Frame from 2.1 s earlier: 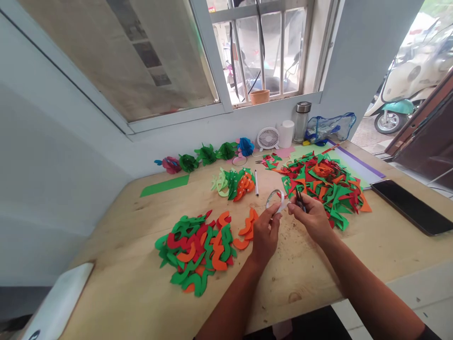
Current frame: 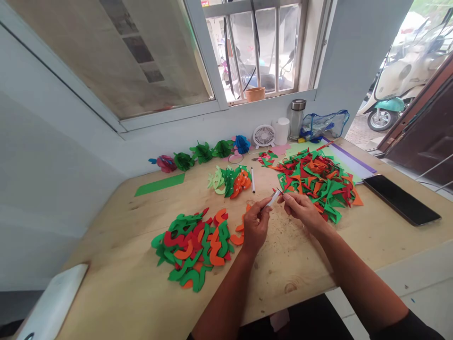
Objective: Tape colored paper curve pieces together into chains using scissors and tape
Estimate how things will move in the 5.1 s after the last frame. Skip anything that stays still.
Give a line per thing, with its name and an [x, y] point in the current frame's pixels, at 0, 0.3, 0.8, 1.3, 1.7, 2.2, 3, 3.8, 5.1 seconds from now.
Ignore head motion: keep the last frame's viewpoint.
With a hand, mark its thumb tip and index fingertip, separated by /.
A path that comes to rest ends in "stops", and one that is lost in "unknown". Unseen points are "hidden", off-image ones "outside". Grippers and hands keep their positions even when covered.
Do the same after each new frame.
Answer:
right hand: [283, 195]/[280, 207] [282, 196]/[282, 210] [283, 195]/[280, 208] [282, 196]/[283, 208] [282, 197]/[282, 207] [280, 201]/[278, 206] [278, 201]/[279, 202] [277, 203]/[279, 207] [276, 204]/[277, 207]

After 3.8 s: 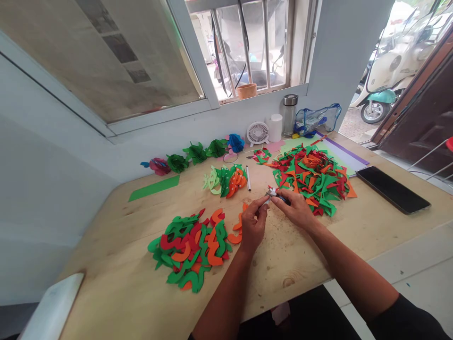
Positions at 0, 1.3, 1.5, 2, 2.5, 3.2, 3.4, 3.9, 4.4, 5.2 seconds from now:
blue utility knife: [282, 197] [282, 199] [281, 199] [281, 197] [280, 199] [279, 201] [279, 201] [280, 201] [282, 194] [273, 204]
left hand: [267, 207]/[270, 198] [268, 208]/[269, 199] [268, 208]/[270, 199] [265, 206]/[265, 196] [263, 205]/[263, 195] [264, 205]/[264, 196] [264, 205]/[264, 196] [263, 206]/[264, 196] [273, 203]/[276, 196] [258, 205]/[260, 197]
right hand: [272, 200]/[274, 203] [271, 201]/[272, 203] [271, 201]/[272, 202] [271, 200]/[274, 200] [270, 202]/[274, 206] [270, 202]/[274, 208] [270, 202]/[274, 207] [271, 200]/[276, 203] [276, 197]/[283, 197] [268, 207]/[273, 202]

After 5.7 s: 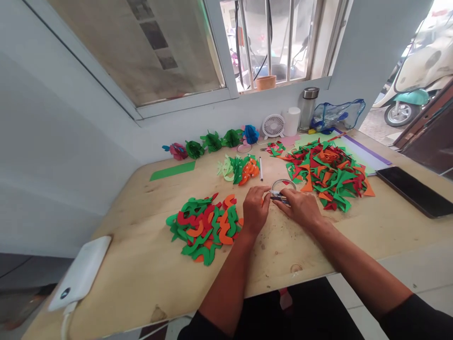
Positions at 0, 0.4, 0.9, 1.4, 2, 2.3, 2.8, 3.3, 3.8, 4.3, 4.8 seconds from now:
blue utility knife: [281, 198] [280, 198] [280, 201] [279, 202] [285, 194] [288, 192] [296, 201] [307, 209] stops
small white tape strip: hidden hidden hidden [265, 196] [253, 188] [252, 184] [244, 187] [247, 186] [246, 191] [250, 188] [243, 186]
left hand: [269, 194]/[272, 190] [267, 194]/[268, 193] [267, 198]/[268, 185] [267, 198]/[268, 184] [258, 194]/[253, 179] [257, 195]/[252, 180] [248, 195]/[242, 181] [250, 196]/[246, 180] [250, 198]/[244, 183] [253, 192]/[244, 178] [252, 191]/[239, 176]
right hand: [276, 201]/[283, 199] [275, 202]/[282, 199] [274, 204]/[279, 199] [274, 204]/[279, 201] [279, 198]/[285, 194] [286, 197]/[290, 191] [295, 203]/[298, 198] [265, 203]/[267, 203] [265, 200]/[266, 202] [270, 196]/[271, 200] [261, 193]/[262, 195]

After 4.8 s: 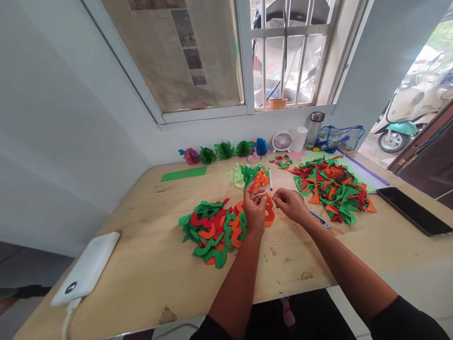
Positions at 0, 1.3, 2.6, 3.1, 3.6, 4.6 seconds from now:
left hand: [267, 197]/[255, 183] [265, 198]/[259, 184] [269, 198]/[264, 184] stops

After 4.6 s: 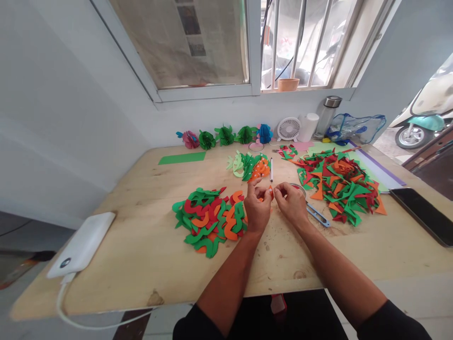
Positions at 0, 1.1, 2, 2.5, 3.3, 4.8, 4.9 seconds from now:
orange paper curve piece: [273, 193] [275, 196] [278, 200] [278, 203] [273, 195] [271, 190] [271, 190]
small white tape strip: [264, 184] [267, 185] [275, 190] [270, 185] [262, 184] hidden hidden
left hand: [268, 192]/[262, 179] [275, 194]/[266, 178] [279, 201]/[278, 186] [281, 197]/[271, 179] [270, 191]/[263, 180] [269, 191]/[270, 190] [270, 190]/[270, 190]
right hand: [276, 191]/[275, 195] [276, 187]/[276, 192] [280, 185]/[280, 187] [283, 183]/[283, 185] [275, 192]/[277, 184] [274, 191]/[273, 193] [274, 192]/[273, 193]

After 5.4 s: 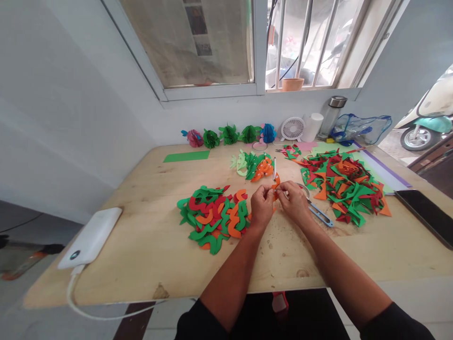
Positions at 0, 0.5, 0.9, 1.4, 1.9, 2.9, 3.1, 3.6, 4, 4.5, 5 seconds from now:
right hand: [278, 192]/[276, 195] [278, 190]/[276, 191] [278, 189]/[275, 191] [278, 189]/[273, 190] [277, 190]/[271, 190] [275, 194]/[269, 189] [275, 194]/[269, 189] [275, 195]/[269, 190] [276, 194]/[271, 190] [278, 189]/[274, 191] [278, 189]/[277, 193]

